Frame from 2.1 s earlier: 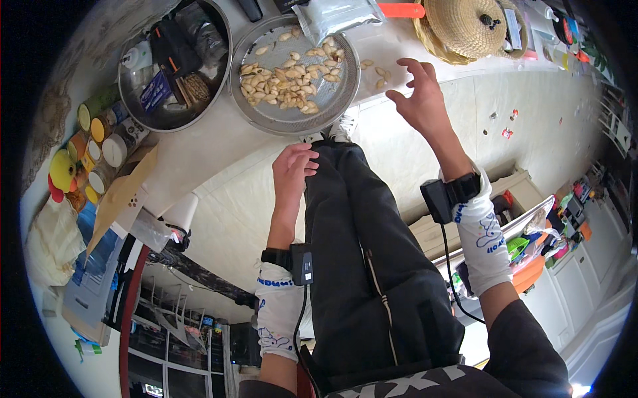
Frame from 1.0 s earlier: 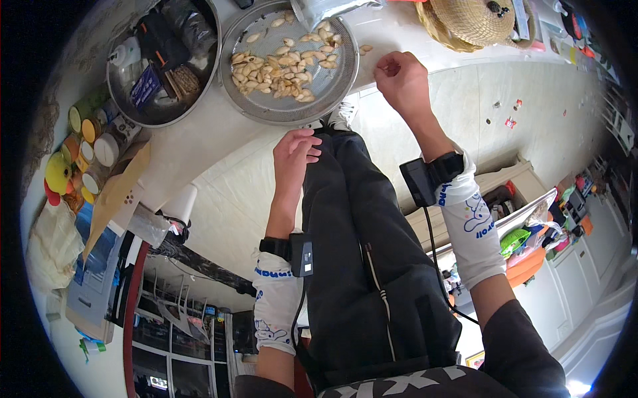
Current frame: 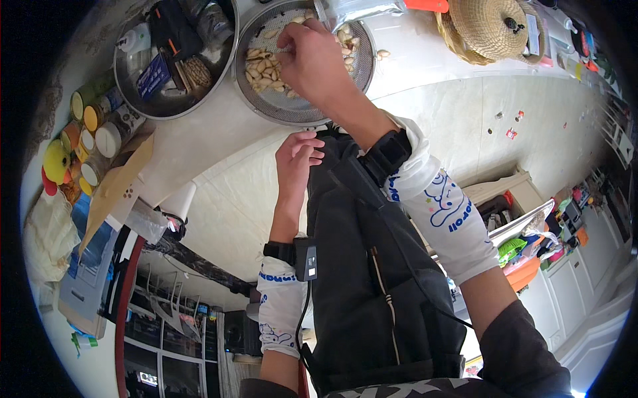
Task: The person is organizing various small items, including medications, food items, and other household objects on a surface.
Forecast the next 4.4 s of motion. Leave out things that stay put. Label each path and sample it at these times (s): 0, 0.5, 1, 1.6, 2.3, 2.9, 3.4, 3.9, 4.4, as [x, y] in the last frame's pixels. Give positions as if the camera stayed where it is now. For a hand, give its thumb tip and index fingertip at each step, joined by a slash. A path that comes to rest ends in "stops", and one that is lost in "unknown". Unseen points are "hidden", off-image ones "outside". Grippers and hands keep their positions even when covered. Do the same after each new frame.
pair of pumpkin seeds: [382, 54] [382, 54] [382, 54] [373, 59] [340, 58] hidden hidden hidden hidden
silver foil pack of dark pills: [359, 8] [359, 8] [359, 8] [359, 8] [359, 8] [359, 8] [359, 8] [354, 9] [356, 51]
left hand: [308, 144]/[314, 134] [312, 142]/[316, 135] [321, 140]/[325, 133] [324, 139]/[329, 132] [324, 140]/[327, 135] [304, 140]/[310, 130] [292, 44]/[292, 32] [311, 17]/[304, 11] [309, 74]/[305, 62]
right hand: [284, 52]/[284, 43] [338, 61]/[331, 47] [392, 73]/[400, 50] [373, 62]/[374, 57] [334, 66]/[333, 53] [317, 43]/[326, 48] [414, 28]/[414, 24] [393, 28]/[395, 22] [396, 63]/[395, 49]

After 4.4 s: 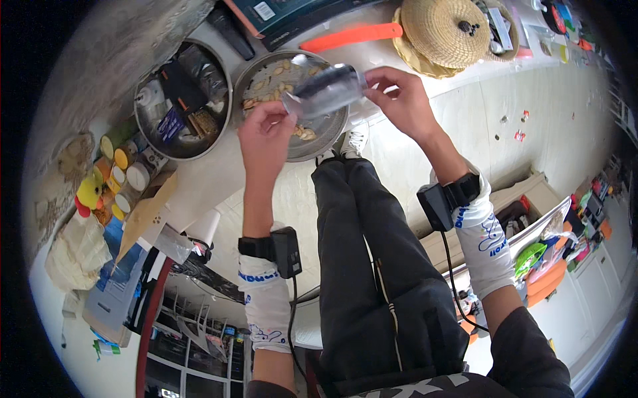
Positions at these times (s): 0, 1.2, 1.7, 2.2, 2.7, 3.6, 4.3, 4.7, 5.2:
silver foil pack of dark pills: [325, 92] [187, 182] [193, 188] [200, 204] [199, 211] [196, 149] [205, 118] [199, 118] [199, 118]
brown bead bracelet: [204, 123] [204, 123] [213, 114] [162, 103] hidden hidden hidden hidden hidden
left hand: [293, 116]/[288, 106] [192, 193]/[175, 171] [199, 203]/[181, 181] [207, 217]/[188, 198] [209, 223]/[188, 208] [199, 165]/[182, 147] [208, 127]/[192, 107] [204, 149]/[182, 128] [277, 187]/[273, 167]
right hand: [366, 93]/[364, 80] [225, 131]/[225, 116] [221, 122]/[233, 111] [169, 106]/[185, 90] [174, 76]/[179, 49] [194, 80]/[193, 78] [391, 108]/[385, 104] [381, 71]/[387, 60] [359, 39]/[360, 41]

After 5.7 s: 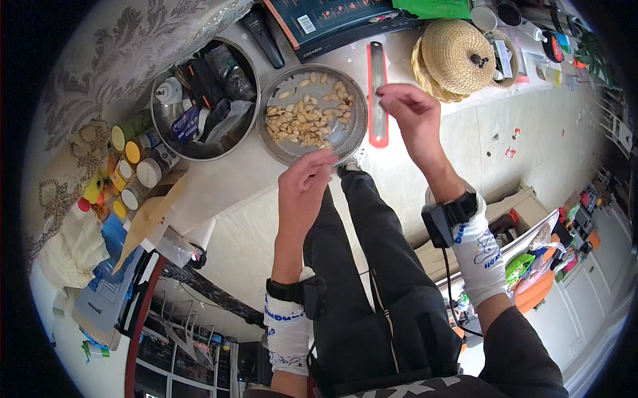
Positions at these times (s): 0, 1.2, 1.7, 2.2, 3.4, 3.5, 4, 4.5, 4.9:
orange-backed metal file: [378, 95] [248, 172] [205, 203] [204, 176] [184, 117] [187, 106] stops
left hand: [325, 168]/[327, 153] [290, 200]/[290, 189] [266, 198]/[260, 184] [243, 192]/[240, 187] [197, 143]/[193, 134] [198, 165]/[197, 152] [281, 207]/[284, 197] [392, 137]/[396, 111] [453, 62]/[439, 48]
right hand: [385, 100]/[381, 90] [274, 125]/[266, 111] [230, 196]/[210, 195] [216, 160]/[200, 156] [336, 193]/[329, 195] [353, 202]/[334, 188] [365, 222]/[354, 207] [438, 209]/[430, 194] [493, 205]/[489, 195]

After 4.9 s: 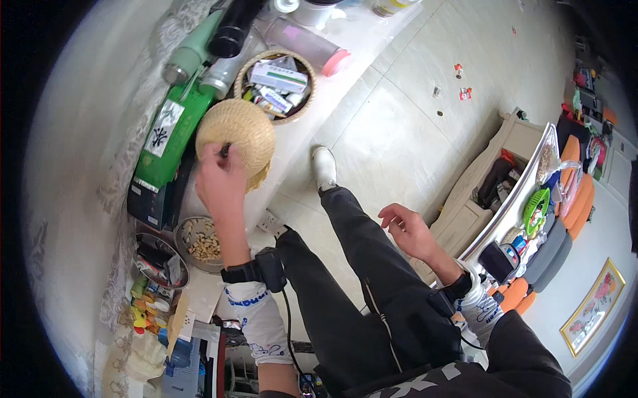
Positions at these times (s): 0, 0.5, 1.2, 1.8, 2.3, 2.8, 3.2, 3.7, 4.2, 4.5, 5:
woven straw lid with dark knob: [236, 138] [231, 162] [215, 220] stops
small white pill bottle: hidden hidden [254, 158] [252, 159] [276, 142] [310, 121] [256, 104] [249, 101] stops
white and green medicine box: [278, 78] [278, 78] [278, 78] [278, 78] [278, 78] [278, 78] [278, 78] [278, 78] [277, 77] [277, 79] [283, 94]
left hand: [235, 150]/[220, 148] [224, 178]/[212, 176] [221, 231]/[212, 228] [230, 226]/[221, 220] [261, 203]/[250, 190] [327, 134]/[306, 123] [272, 104]/[250, 107] [266, 107]/[256, 105] [298, 79]/[259, 68] [296, 89]/[271, 68] [282, 108]/[280, 83]
right hand: [394, 224]/[383, 217] [381, 216]/[370, 212] [328, 214]/[314, 210] [269, 168]/[252, 155] [269, 170]/[254, 159] [325, 120]/[321, 107] [357, 120]/[345, 113] [358, 116]/[347, 113] [363, 120]/[352, 117] [370, 120]/[356, 116] [363, 119]/[349, 112]

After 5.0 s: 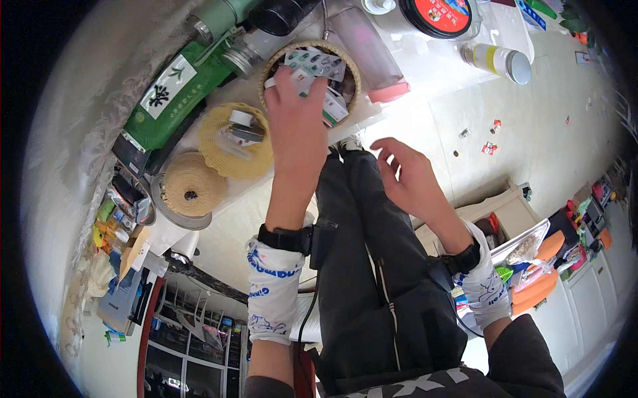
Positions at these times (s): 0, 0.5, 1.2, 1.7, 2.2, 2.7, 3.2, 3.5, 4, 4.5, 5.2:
woven straw lid with dark knob: [194, 184] [194, 184] [194, 184] [194, 184] [192, 181] [193, 201] [237, 229] [249, 232] [250, 230] [285, 201] [267, 200]
yellow scalloped wicker basket: [236, 140] [236, 140] [236, 140] [236, 140] [236, 140] [241, 141] [231, 155] [209, 164] stops
round straw basket of medicines: [311, 85] [311, 85] [311, 85] [311, 85] [311, 85] [311, 85] [311, 85] [311, 85] [311, 85] [319, 84] [311, 104]
white and green medicine box: [318, 97] [312, 146] [278, 178] [244, 142] [244, 140] [244, 140] [237, 152] [211, 164] [204, 168] stops
left hand: [310, 110]/[321, 81] [305, 163]/[310, 131] [279, 192]/[249, 170] [254, 154]/[236, 142] [202, 193]/[186, 188] [188, 214]/[183, 214] [234, 242]/[230, 243] [247, 245]/[243, 246] [250, 248]/[243, 246] [282, 223]/[276, 220] [264, 225]/[258, 220]
right hand: [386, 165]/[377, 150] [351, 174]/[351, 147] [313, 182]/[310, 174] [280, 162]/[278, 144] [290, 153]/[294, 141] [292, 142]/[290, 135] [282, 151]/[279, 144] [254, 156]/[252, 151] [288, 146]/[292, 141] [357, 112]/[373, 100] [342, 132]/[345, 121]

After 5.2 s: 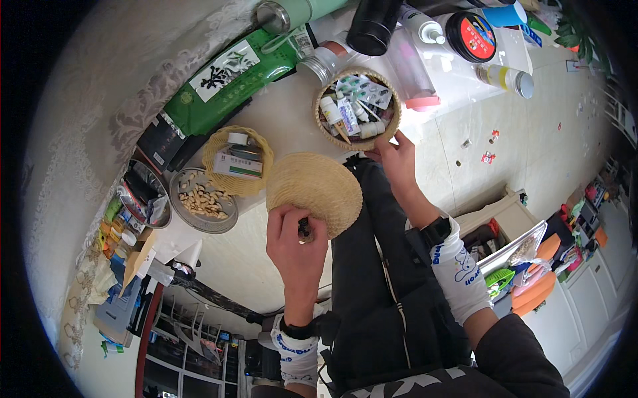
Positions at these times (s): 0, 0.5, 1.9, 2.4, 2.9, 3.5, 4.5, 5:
woven straw lid with dark knob: [313, 195] [310, 194] [325, 143] [331, 138] [326, 137] [339, 128] [213, 255] [176, 234]
round straw basket of medicines: [357, 109] [336, 127] [324, 144] [320, 143] [311, 151] [313, 138] [197, 272] [164, 251]
left hand: [312, 219]/[308, 213] [305, 220]/[301, 214] [315, 176]/[293, 165] [323, 167]/[302, 159] [316, 162]/[295, 156] [336, 144]/[307, 144] [205, 272]/[201, 263] [167, 253]/[164, 244]
right hand: [376, 137]/[376, 128] [357, 157]/[358, 147] [347, 144]/[351, 101] [342, 131]/[341, 94] [336, 133]/[339, 103] [359, 118]/[358, 98] [217, 261]/[214, 233] [181, 244]/[183, 220]

